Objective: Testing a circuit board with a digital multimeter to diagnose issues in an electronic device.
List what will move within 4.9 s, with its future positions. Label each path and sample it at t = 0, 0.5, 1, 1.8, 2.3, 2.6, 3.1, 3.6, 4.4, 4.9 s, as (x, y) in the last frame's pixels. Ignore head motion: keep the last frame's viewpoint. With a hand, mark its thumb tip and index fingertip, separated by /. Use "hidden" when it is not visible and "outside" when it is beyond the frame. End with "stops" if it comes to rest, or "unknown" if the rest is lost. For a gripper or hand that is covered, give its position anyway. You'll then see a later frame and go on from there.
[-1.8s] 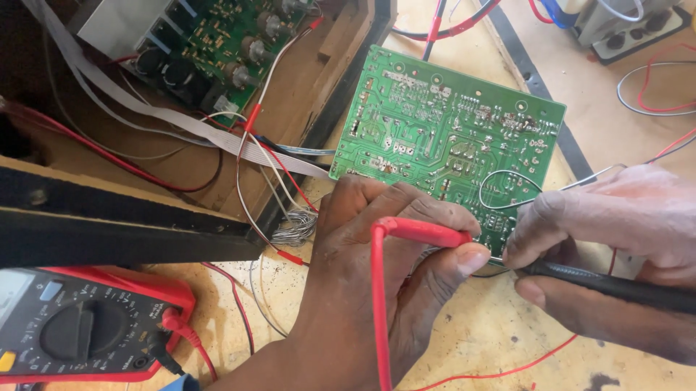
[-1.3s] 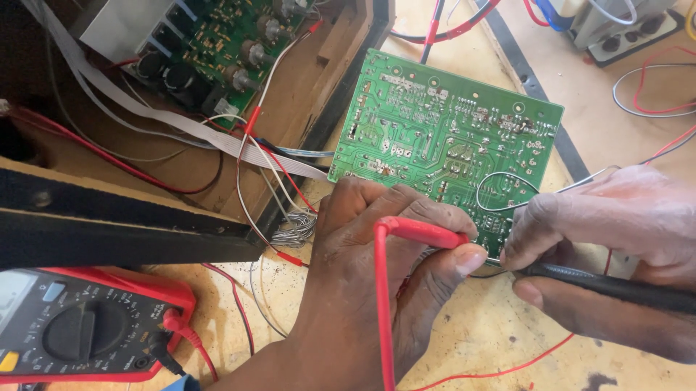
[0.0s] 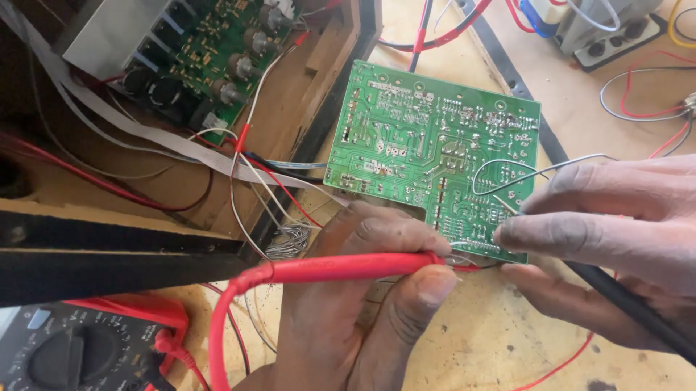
red multimeter probe: (353, 266) (361, 273) (367, 276) (366, 289) hidden hidden hidden hidden (472, 369) (472, 369)
black multimeter probe: (609, 289) (598, 282) (597, 281) (581, 283) (574, 285) (573, 292) (573, 305) (572, 311) (565, 305) (562, 302)
left hand: (434, 275)/(445, 249) (436, 269)/(445, 253) (442, 272)/(447, 258) (445, 282)/(448, 256) (446, 356)/(463, 349) (356, 368)/(388, 365) outside (395, 379)/outside (321, 382)/(314, 354) (318, 382)/(326, 358)
right hand: (500, 278)/(505, 232) (501, 269)/(502, 232) (501, 270)/(501, 231) (502, 266)/(490, 230) (502, 257)/(482, 230) (503, 264)/(488, 241) (499, 275)/(488, 252) (497, 274)/(486, 257) (495, 272)/(483, 251) (495, 270)/(480, 248)

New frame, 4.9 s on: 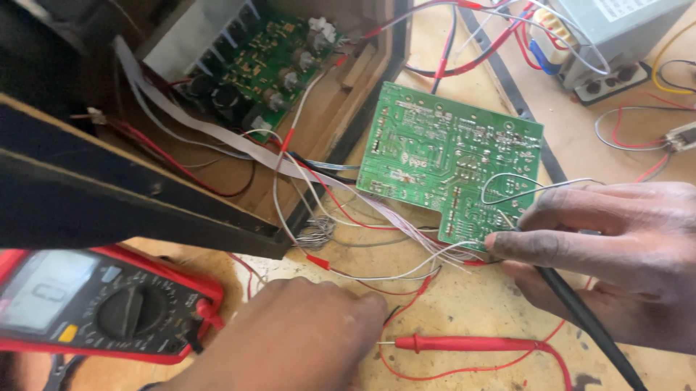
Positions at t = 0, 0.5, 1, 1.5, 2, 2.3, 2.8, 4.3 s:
black multimeter probe: (561, 290) (565, 287) (565, 291) (570, 298) (568, 290) (585, 290) (617, 286) (551, 304)
left hand: (337, 357)/(345, 338) (374, 359)/(375, 341) (391, 292)/(387, 313) (413, 288)/(392, 319) (441, 273)/(455, 291) (463, 272)/(459, 296) (477, 266)/(475, 278) (437, 319)/(449, 307)
right hand: (504, 262)/(493, 242) (508, 267)/(498, 244) (509, 266)/(496, 244) (507, 267)/(501, 253) (506, 271)/(507, 246) (522, 267)/(523, 257) (531, 276)/(538, 270) (525, 267)/(511, 241)

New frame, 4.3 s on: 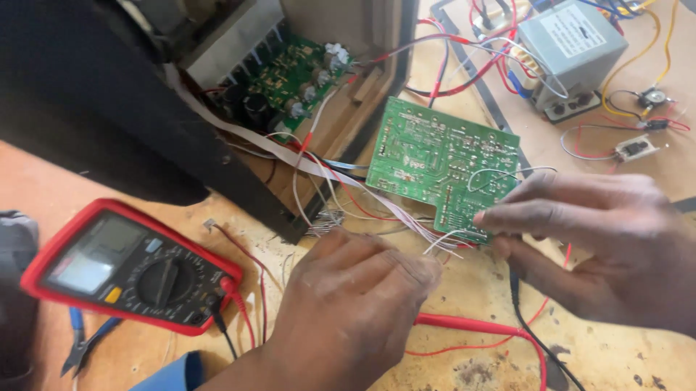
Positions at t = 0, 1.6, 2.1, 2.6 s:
coil of silver solder wire: (325, 223) (290, 357) (430, 247) (475, 223)
left hand: (423, 274)/(432, 268) (288, 358)/(267, 354) (435, 246)/(426, 270) (532, 190)/(467, 241)
right hand: (493, 241)/(483, 221) (523, 165)/(514, 159) unknown

